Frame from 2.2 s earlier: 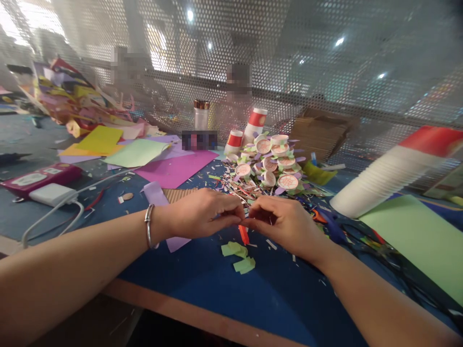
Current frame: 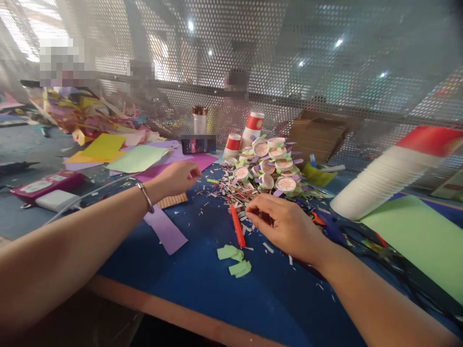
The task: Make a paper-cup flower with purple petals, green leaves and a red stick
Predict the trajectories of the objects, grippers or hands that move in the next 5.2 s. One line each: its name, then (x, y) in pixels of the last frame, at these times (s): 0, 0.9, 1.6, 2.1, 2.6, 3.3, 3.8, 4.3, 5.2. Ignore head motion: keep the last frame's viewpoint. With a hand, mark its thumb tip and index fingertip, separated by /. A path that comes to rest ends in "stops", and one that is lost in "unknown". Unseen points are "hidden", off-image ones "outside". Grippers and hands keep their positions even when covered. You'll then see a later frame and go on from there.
purple paper strip: (164, 228) (164, 228) (164, 228) (164, 228) (140, 231) stops
small corrugated cardboard piece: (172, 200) (172, 200) (172, 200) (172, 200) (141, 199) (142, 206) stops
left hand: (196, 180)/(199, 178) (191, 184)/(191, 172) (177, 190)/(191, 171) (184, 186)/(190, 168) (181, 170)/(181, 172) (179, 173)/(167, 182) (174, 169)/(175, 163) unknown
right hand: (249, 213)/(251, 220) (245, 215)/(248, 222) (241, 213)/(243, 218) (244, 213)/(247, 220) (245, 214)/(246, 218) (220, 203)/(221, 207) (222, 205)/(224, 209) (227, 206)/(229, 209) (222, 205)/(224, 209)

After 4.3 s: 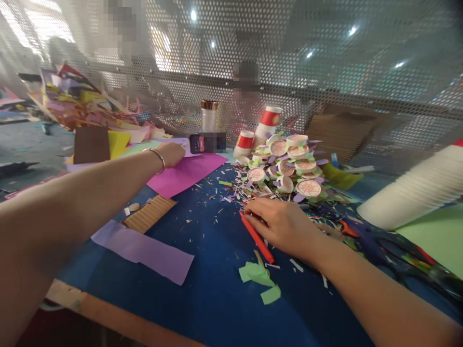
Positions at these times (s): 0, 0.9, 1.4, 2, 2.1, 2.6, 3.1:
right hand: (247, 215)/(248, 218) (241, 214)/(242, 217) (240, 212)/(241, 216) (218, 190)/(220, 192) (218, 189)/(220, 192) (214, 184)/(215, 186) (198, 166)/(199, 159)

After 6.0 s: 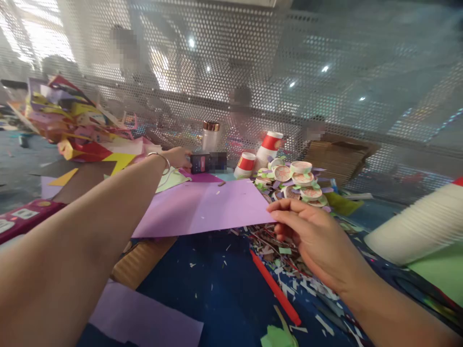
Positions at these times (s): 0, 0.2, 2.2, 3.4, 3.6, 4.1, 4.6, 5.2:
large purple paper sheet: (206, 207) (209, 213) (274, 216) (273, 317) (277, 322) (273, 310) (271, 307) (270, 301)
left hand: (198, 160)/(197, 157) (203, 147)/(203, 141) (220, 196)/(245, 183) outside/(265, 295) outside outside outside outside
right hand: (268, 211)/(268, 212) (277, 221)/(275, 222) (360, 267)/(337, 249) outside outside outside outside outside

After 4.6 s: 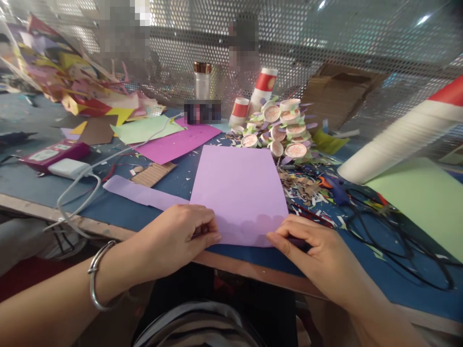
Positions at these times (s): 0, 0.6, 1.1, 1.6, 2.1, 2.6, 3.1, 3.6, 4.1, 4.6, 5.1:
left hand: (218, 234)/(206, 243) (205, 229)/(191, 237) (206, 228)/(194, 235) (204, 227)/(194, 234) (205, 248)/(242, 244) (244, 297)/(257, 246) (268, 304)/(271, 244) (251, 272)/(268, 245) (248, 251)/(260, 238) (265, 248)/(262, 256) (268, 244)/(259, 254)
right hand: (270, 233)/(278, 252) (272, 232)/(285, 250) (282, 235)/(296, 257) (284, 237)/(304, 257) (284, 236)/(303, 258) (284, 238)/(286, 251) (279, 238)/(283, 253) (282, 244)/(284, 250) (287, 249)/(285, 254) (282, 253)/(281, 264) (280, 250)/(281, 268)

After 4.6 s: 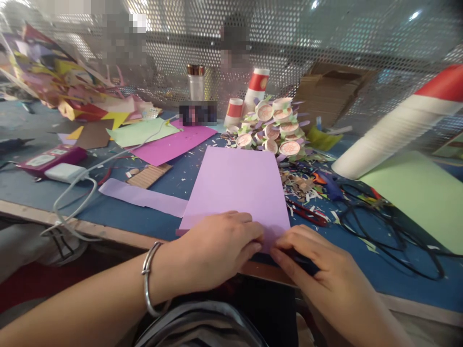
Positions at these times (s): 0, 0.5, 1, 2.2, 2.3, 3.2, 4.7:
purple paper strip: (143, 197) (143, 197) (143, 197) (142, 186) stops
left hand: (257, 244)/(255, 252) (261, 240)/(252, 250) (258, 243)/(257, 239) (205, 228)/(191, 239) (205, 231)/(192, 235) (187, 223)/(196, 229) (213, 273)/(249, 247)
right hand: (274, 248)/(274, 259) (272, 245)/(273, 263) (276, 243)/(278, 258) (277, 245)/(282, 257) (275, 244)/(283, 257) (279, 243)/(284, 246) (282, 251)/(260, 247)

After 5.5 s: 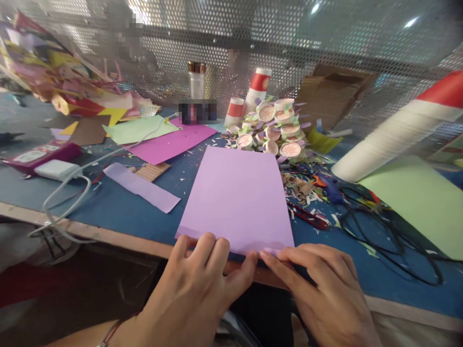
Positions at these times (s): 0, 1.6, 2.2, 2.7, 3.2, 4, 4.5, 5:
large purple paper sheet: (239, 198) (239, 201) (241, 202) (235, 202) (243, 148) (256, 71) (258, 102) (255, 121)
dark red-handled scissors: (307, 216) (307, 216) (307, 216) (307, 216) (303, 212) (297, 206) (343, 195) (356, 187)
left hand: (225, 281)/(253, 252) (147, 268)/(177, 237) (176, 243)/(178, 240) (172, 217)/(169, 182) unknown
right hand: (285, 264)/(265, 256) (319, 279)/(298, 257) (312, 269)/(305, 266) (335, 272)/(323, 269) (308, 214)/(304, 210) (310, 205)/(300, 205) (320, 202)/(326, 192) (336, 193)/(342, 187)

